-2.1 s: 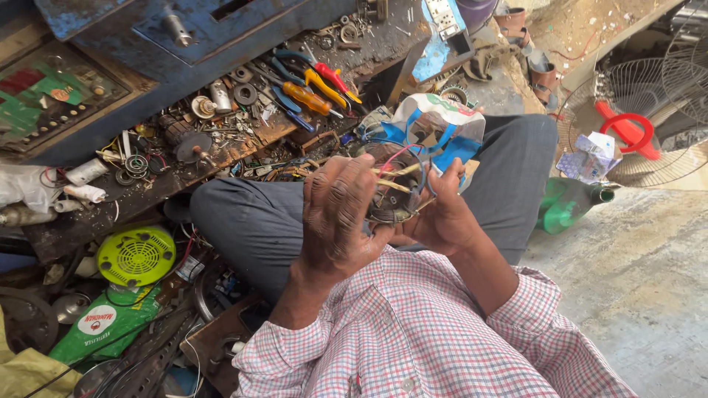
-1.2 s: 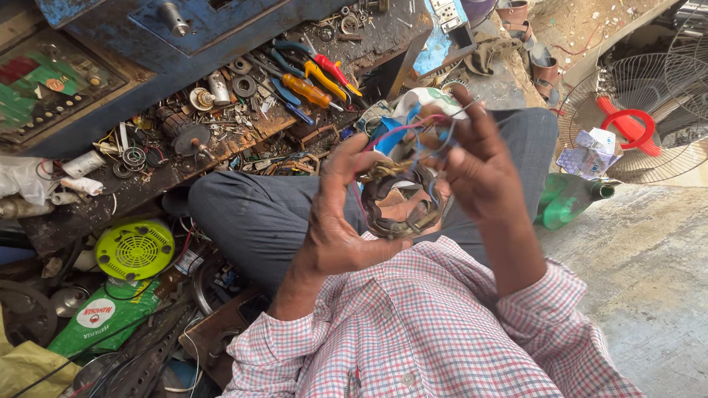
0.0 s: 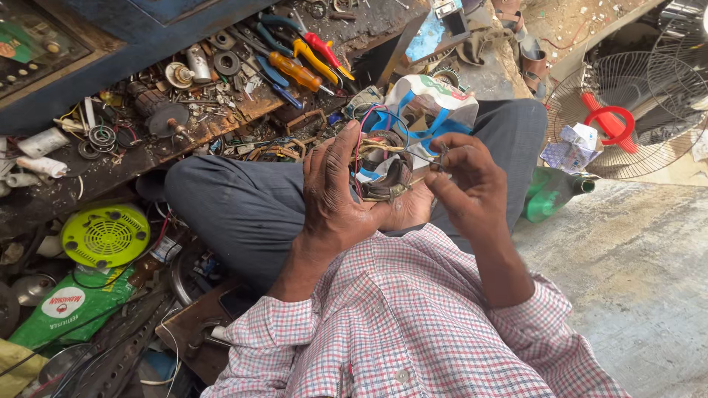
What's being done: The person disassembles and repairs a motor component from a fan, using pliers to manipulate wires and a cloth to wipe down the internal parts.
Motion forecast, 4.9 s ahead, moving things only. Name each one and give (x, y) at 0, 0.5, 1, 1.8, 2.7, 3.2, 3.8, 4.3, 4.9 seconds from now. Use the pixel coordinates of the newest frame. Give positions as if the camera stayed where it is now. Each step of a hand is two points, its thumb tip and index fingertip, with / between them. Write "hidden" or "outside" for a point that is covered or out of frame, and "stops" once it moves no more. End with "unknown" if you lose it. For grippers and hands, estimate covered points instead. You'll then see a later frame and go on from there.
motor stator with copper coils and wires: (383, 166) (386, 166) (406, 183) (413, 186) (431, 171) (429, 180) (438, 173) (457, 171) (443, 178)
left hand: (402, 201)/(352, 127) (402, 190)/(343, 127) (422, 215)/(369, 134) (414, 178)/(412, 102) (268, 144)/(233, 111) (358, 111)/(345, 82) (394, 178)/(396, 145) (378, 178)/(377, 153) (408, 172)/(410, 157)
right hand: (431, 176)/(435, 168) (419, 197)/(425, 159) (469, 167)/(390, 157) (455, 177)/(402, 158) (481, 163)/(410, 160) (478, 170)/(405, 163) (493, 162)/(411, 159) (513, 157)/(429, 160) (496, 163)/(425, 159)

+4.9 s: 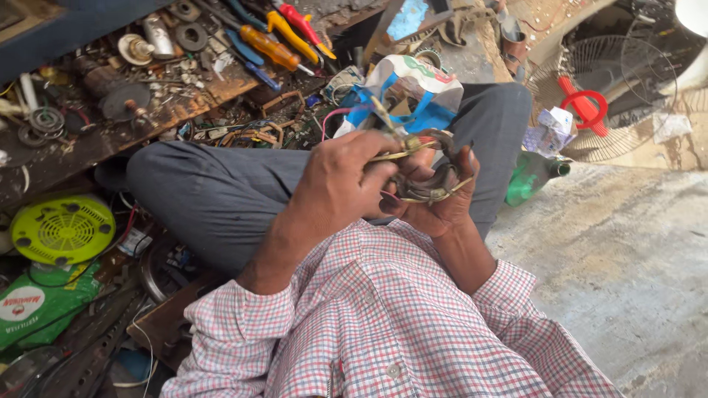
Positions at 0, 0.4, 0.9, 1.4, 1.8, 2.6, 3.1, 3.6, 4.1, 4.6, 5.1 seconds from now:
motor stator with copper coils and wires: (427, 167) (413, 172) (407, 181) (411, 180) (409, 183) (445, 177) (438, 191) (439, 186) (427, 183) (423, 181) (421, 177)
left hand: (391, 162)/(393, 145) (383, 144)/(376, 143) (358, 164)/(354, 160) (376, 164)/(369, 159) (367, 169)/(363, 167) (288, 138)/(283, 131) (330, 34)/(323, 6) (407, 183)/(409, 148) (409, 172)/(413, 144) (415, 175)/(415, 156) (413, 173)/(419, 148)
right hand: (480, 151)/(408, 148) (462, 158)/(389, 146) (460, 167)/(387, 166) (461, 172)/(400, 152) (460, 179)/(399, 147) (500, 170)/(411, 151) (497, 181)/(412, 159) (492, 183)/(434, 136) (466, 186)/(433, 138) (450, 187)/(416, 145) (447, 188)/(397, 147)

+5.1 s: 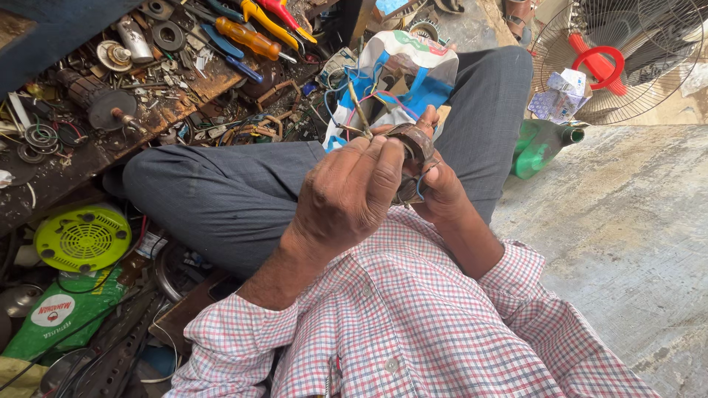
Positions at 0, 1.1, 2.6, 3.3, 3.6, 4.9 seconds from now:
motor stator with copper coils and wires: (406, 164) (407, 168) (402, 163) (389, 184) (387, 187) (412, 185)
left hand: (394, 161)/(395, 135) (341, 144)/(328, 111) (385, 160)/(384, 135) (358, 161)/(365, 130) (344, 151)/(350, 128) (407, 231)/(402, 213)
right hand: (435, 173)/(385, 131) (456, 161)/(385, 139) (430, 169)/(385, 142) (418, 174)/(371, 164) (419, 179)/(363, 167) (472, 166)/(421, 109)

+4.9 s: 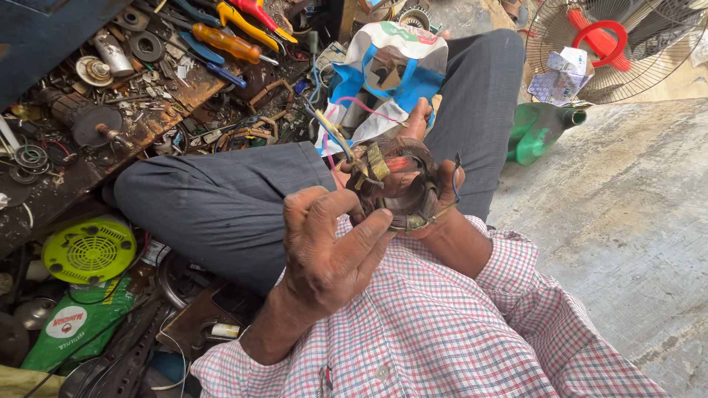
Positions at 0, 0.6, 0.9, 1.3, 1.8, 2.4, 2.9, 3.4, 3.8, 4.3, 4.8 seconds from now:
motor stator with copper coils and wires: (398, 185) (405, 172) (392, 176) (403, 132) (612, 27) outside outside outside outside (600, 3) (581, 19)
dirty olive-brown cloth: outside outside outside outside outside outside outside outside outside outside (460, 8)
left hand: (394, 233)/(386, 216) (316, 196)/(296, 181) (335, 166)/(302, 117) (296, 173)/(254, 118) (275, 137)/(263, 103) (356, 66)/(344, 41) outside outside outside (456, 24)/(453, 17) (473, 10)/(468, 2)
right hand: (459, 161)/(407, 104) (462, 141)/(357, 164) (455, 144)/(349, 167) (464, 117)/(381, 111) (682, 47)/(588, 10) outside outside outside outside (635, 13)/outside (618, 26)/(577, 12)

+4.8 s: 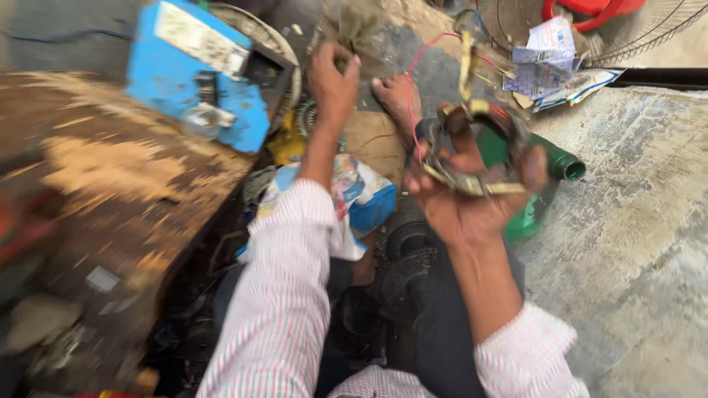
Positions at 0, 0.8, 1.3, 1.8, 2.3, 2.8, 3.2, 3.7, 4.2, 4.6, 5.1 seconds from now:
motor stator with copper coils and wires: (476, 149) hidden hidden outside outside outside outside outside outside outside outside
dirty olive-brown cloth: (351, 29) hidden hidden outside outside outside outside outside outside outside outside
left hand: (355, 60)/(341, 55) outside/(258, 374) outside outside outside outside outside outside outside outside outside
right hand: (551, 158)/(468, 126) (308, 397)/(288, 368) outside outside outside outside outside outside outside outside outside

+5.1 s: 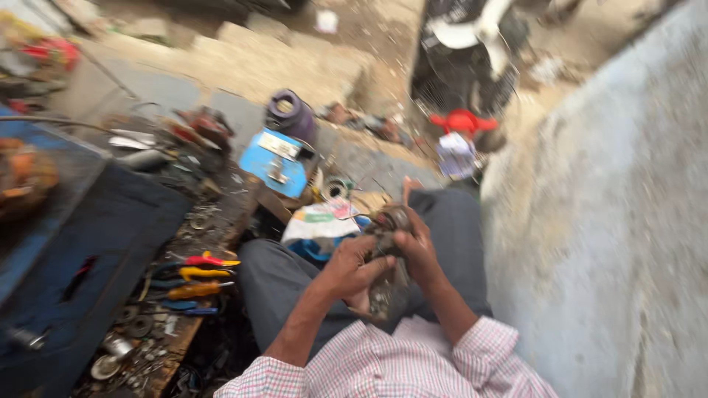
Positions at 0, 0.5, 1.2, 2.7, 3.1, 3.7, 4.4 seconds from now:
motor stator with copper coils and wires: (391, 228) (390, 231) (386, 226) (411, 233) (427, 236) (418, 230) (403, 240)
dirty olive-brown cloth: (383, 265) (380, 261) (365, 262) (380, 218) (361, 222) (370, 234) (389, 235)
left hand: (391, 263)/(391, 252) (373, 259)/(376, 253) (347, 247)/(360, 234) (378, 240)/(385, 217) (359, 231)/(357, 202) (371, 229)/(367, 210) (391, 262)/(383, 250)
right hand: (400, 235)/(386, 209) (405, 228)/(384, 214) (400, 221)/(381, 212) (447, 217)/(400, 219) (466, 238)/(423, 203) (444, 242)/(410, 199) (377, 262)/(414, 197)

